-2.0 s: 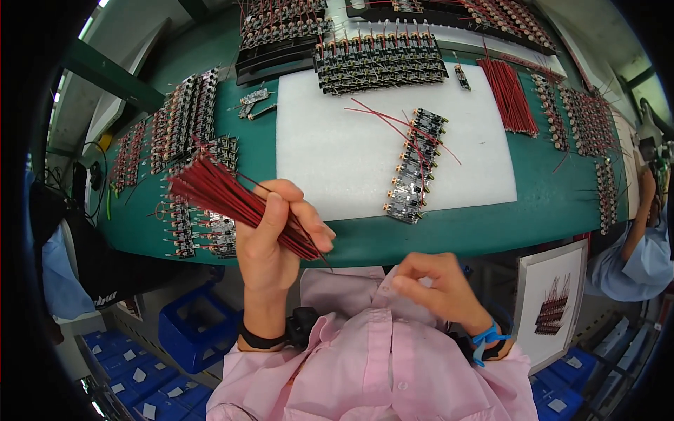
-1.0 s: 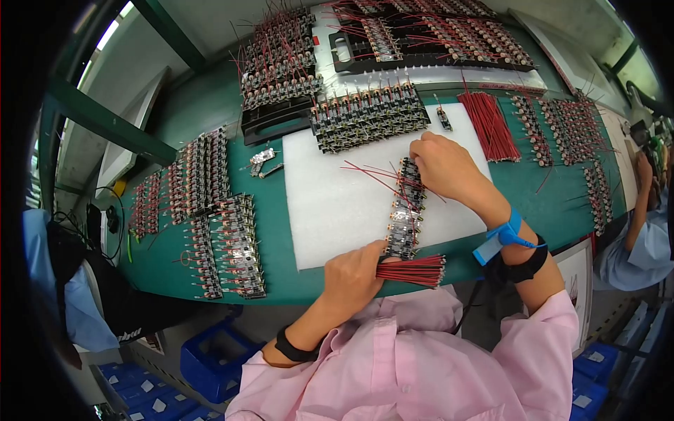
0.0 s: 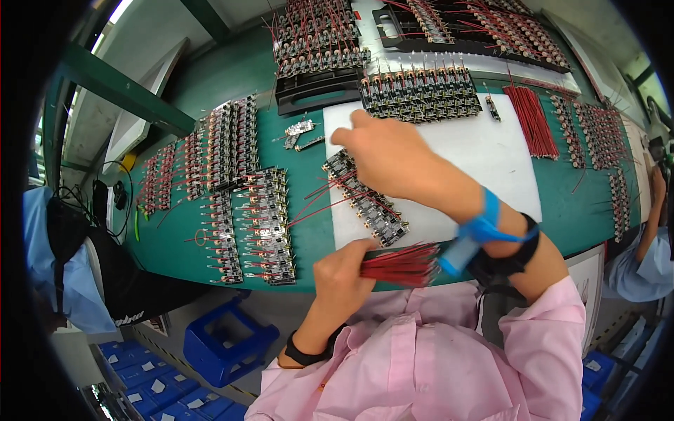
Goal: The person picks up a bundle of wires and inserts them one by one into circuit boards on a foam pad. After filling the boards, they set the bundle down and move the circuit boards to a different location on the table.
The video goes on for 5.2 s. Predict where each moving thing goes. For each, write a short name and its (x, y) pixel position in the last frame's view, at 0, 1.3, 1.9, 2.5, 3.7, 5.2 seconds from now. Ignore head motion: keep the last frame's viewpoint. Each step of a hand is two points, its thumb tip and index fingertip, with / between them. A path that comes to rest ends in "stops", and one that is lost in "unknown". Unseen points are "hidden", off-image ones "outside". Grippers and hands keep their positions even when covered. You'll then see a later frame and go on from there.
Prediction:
bundle of red wires: (392, 266) (371, 231) (401, 242) (401, 251) (405, 290) (408, 286)
single red wire: hidden (412, 204) (462, 208) (464, 234) (473, 230) (476, 227)
left hand: (382, 254)/(371, 251) (398, 243)/(409, 248) (415, 261)/(417, 264) (404, 271)/(405, 264) (394, 263)/(392, 248) (385, 263)/(390, 249)
right hand: (365, 153)/(348, 146) (429, 266)/(433, 269) (434, 253)/(436, 255) (421, 267)/(422, 263) (428, 230)/(428, 229) (430, 230)/(432, 230)

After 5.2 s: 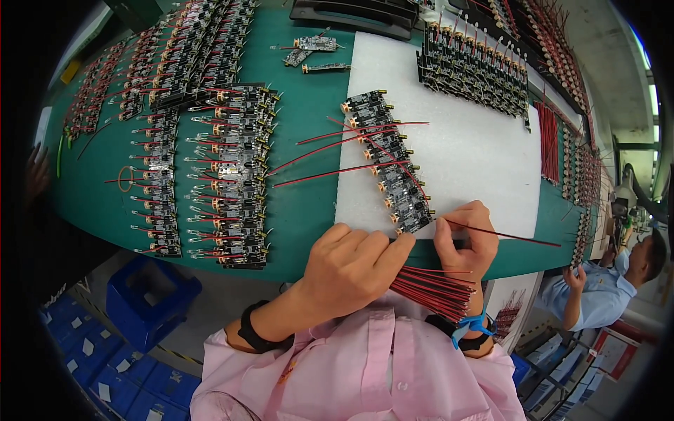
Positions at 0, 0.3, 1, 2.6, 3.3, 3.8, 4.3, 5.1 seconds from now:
bundle of red wires: (419, 286) (419, 286) hidden hidden (402, 281) (402, 281) (402, 281) (408, 283)
single red wire: (498, 234) (497, 239) (497, 229) (503, 202) (498, 202) (502, 195) (488, 222) (502, 203)

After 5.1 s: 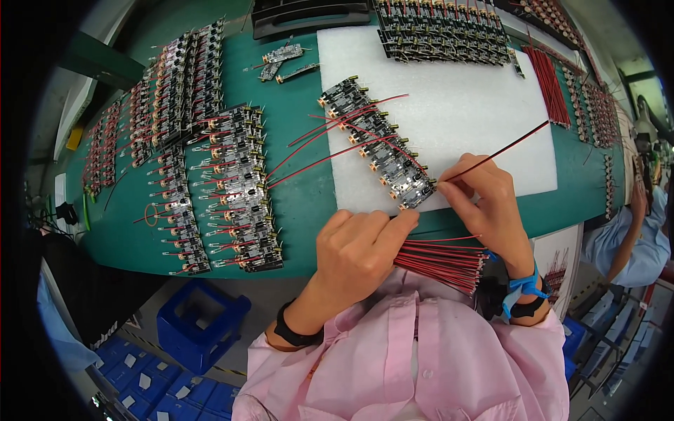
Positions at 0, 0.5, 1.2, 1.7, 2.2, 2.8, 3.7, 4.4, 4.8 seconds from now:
bundle of red wires: (427, 259) (426, 258) (427, 259) (358, 349) (256, 321) (296, 278) (345, 269) (371, 248) (382, 233)
single red wire: (495, 154) (497, 167) (477, 216) (428, 242) (423, 262) stops
single red wire: (374, 135) (374, 135) (374, 135) (374, 135) (374, 135) (371, 137) (428, 109) (430, 96) (422, 99)
left hand: (405, 228)/(410, 214) (405, 227)/(409, 214) (404, 228)/(410, 216) (388, 284)/(376, 262) (278, 256)/(285, 238) (320, 224)/(321, 218) (351, 220)/(348, 215) (368, 220)/(361, 207) (364, 218)/(369, 204)
right hand: (447, 186)/(450, 181) (447, 187)/(449, 182) (444, 192)/(450, 188) (445, 199)/(446, 190) (436, 165)/(437, 159) (406, 160)/(411, 153) (437, 167)/(443, 166) (436, 163)/(445, 166) (434, 160)/(444, 165)

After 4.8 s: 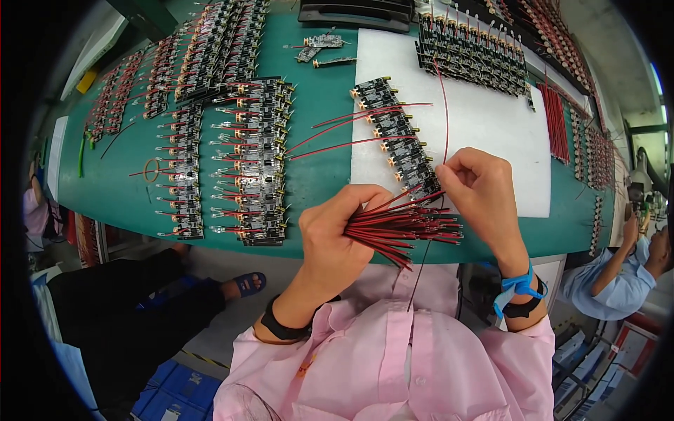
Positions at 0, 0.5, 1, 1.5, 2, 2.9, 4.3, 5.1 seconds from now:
bundle of red wires: (388, 226) (392, 228) (403, 226) (401, 220) (426, 210) (437, 263) (431, 270) (427, 269)
single red wire: (445, 111) (451, 142) (437, 133) (423, 124) (435, 109) (467, 132) (467, 165) (428, 211)
left hand: (373, 210)/(379, 197) (387, 203)/(385, 187) (387, 205)/(394, 186) (384, 203)/(391, 184) (391, 204)/(399, 183) (420, 233)/(423, 212) (412, 236)/(419, 209) (415, 236)/(417, 209)
right hand: (443, 169)/(451, 175) (450, 178)/(455, 178) (450, 182)/(453, 179) (450, 177)/(456, 182) (449, 172)/(456, 182) (454, 182)/(459, 190) (452, 186)/(455, 186) (449, 187)/(451, 183)

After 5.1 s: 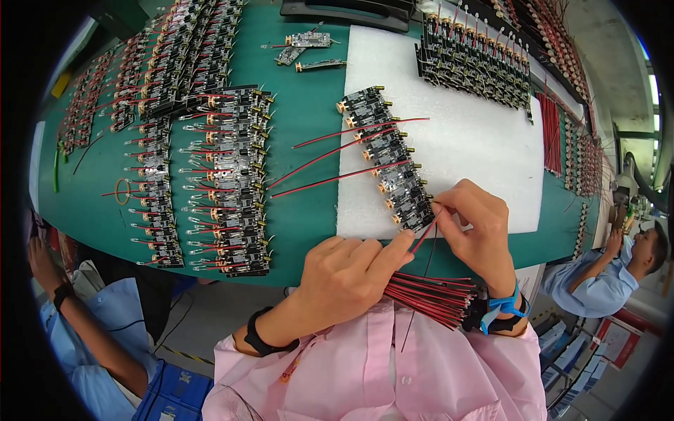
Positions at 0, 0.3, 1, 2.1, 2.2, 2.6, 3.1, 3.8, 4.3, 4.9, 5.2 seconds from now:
bundle of red wires: (416, 294) (410, 295) (340, 377) (307, 157) (291, 164) (318, 160) (346, 170) (342, 173) (330, 221) (331, 233) (337, 229)
single red wire: (420, 241) (401, 255) (383, 262) stops
single red wire: hidden hidden hidden (356, 116) (405, 94) (384, 126) (451, 95) (458, 110) (475, 134) (484, 147) (484, 150)
left hand: (404, 258)/(407, 232) (399, 260)/(401, 235) (368, 341)/(340, 311) (339, 129)/(400, 111) (315, 135)/(374, 114) (366, 138)/(404, 130) (388, 186)/(387, 189) (377, 186)/(371, 207) (369, 196)/(348, 222) (374, 207)/(352, 229) (377, 207)/(364, 220)
right hand: (440, 205)/(443, 203) (437, 211)/(436, 206) (449, 207)/(449, 203) (420, 195)/(415, 191) (433, 189)/(430, 196) (410, 203)/(413, 215) (419, 185)/(414, 185) (407, 194)/(412, 194) (431, 181)/(434, 183) stops

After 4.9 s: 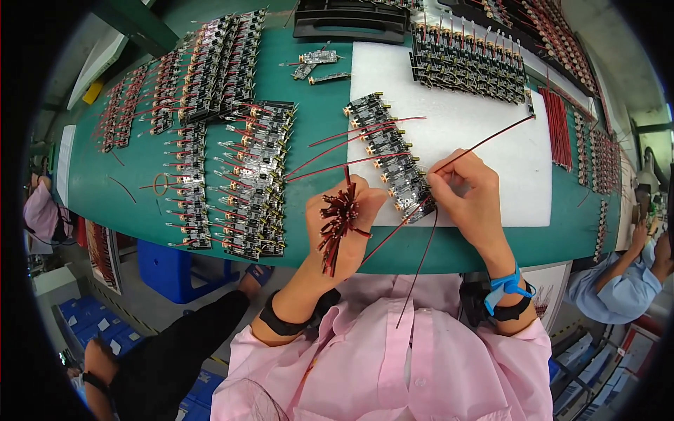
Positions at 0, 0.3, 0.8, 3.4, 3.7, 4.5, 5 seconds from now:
bundle of red wires: (339, 216) (346, 214) (353, 215) (386, 214) (387, 215) (388, 215) (392, 213)
single red wire: (482, 141) (484, 144) (484, 147) (474, 160) (472, 160) (466, 169) (487, 167)
left hand: (374, 191)/(359, 214) (381, 195)/(370, 208) (386, 197)/(379, 201) (388, 207)/(378, 207) (388, 208)/(376, 209) (387, 209)/(380, 208) (386, 206)/(382, 206)

